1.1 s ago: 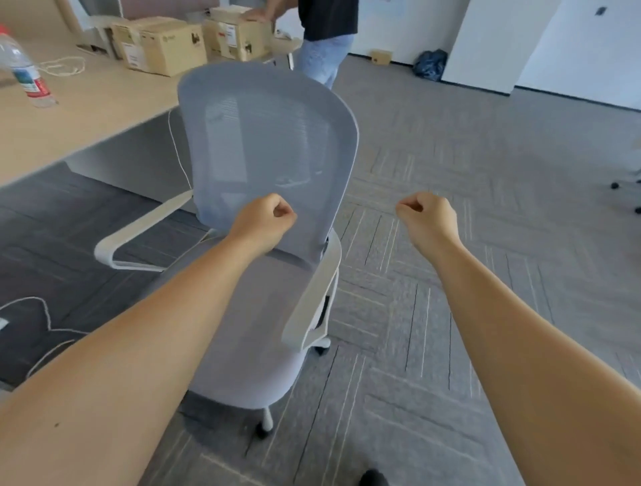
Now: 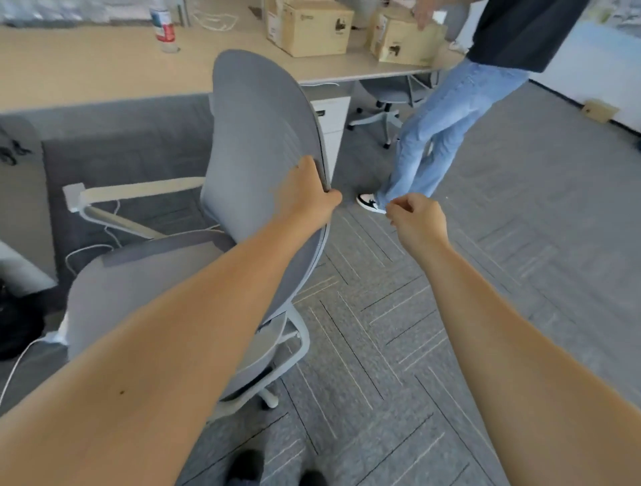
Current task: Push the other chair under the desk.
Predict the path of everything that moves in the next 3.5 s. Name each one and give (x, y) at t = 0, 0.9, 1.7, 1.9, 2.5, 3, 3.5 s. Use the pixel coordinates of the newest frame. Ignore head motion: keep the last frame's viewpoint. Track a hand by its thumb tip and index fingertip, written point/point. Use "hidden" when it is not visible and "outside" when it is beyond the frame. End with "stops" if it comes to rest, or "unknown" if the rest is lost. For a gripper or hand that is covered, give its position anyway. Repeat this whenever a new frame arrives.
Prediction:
gray mesh office chair: (235, 246) (227, 331) (175, 337) (168, 321) (169, 189) (163, 127) (141, 87)
left hand: (330, 193)/(321, 186) (206, 264)/(188, 255) (98, 290)/(24, 272) (84, 269)/(18, 251) (113, 132)/(68, 115) (121, 75)/(84, 65) (96, 37)/(65, 25)
right hand: (390, 205)/(384, 209) (268, 233)/(273, 165) (193, 251)/(236, 206) (178, 232)/(222, 192) (172, 117)/(206, 102) (168, 62)/(197, 53) (139, 25)/(166, 21)

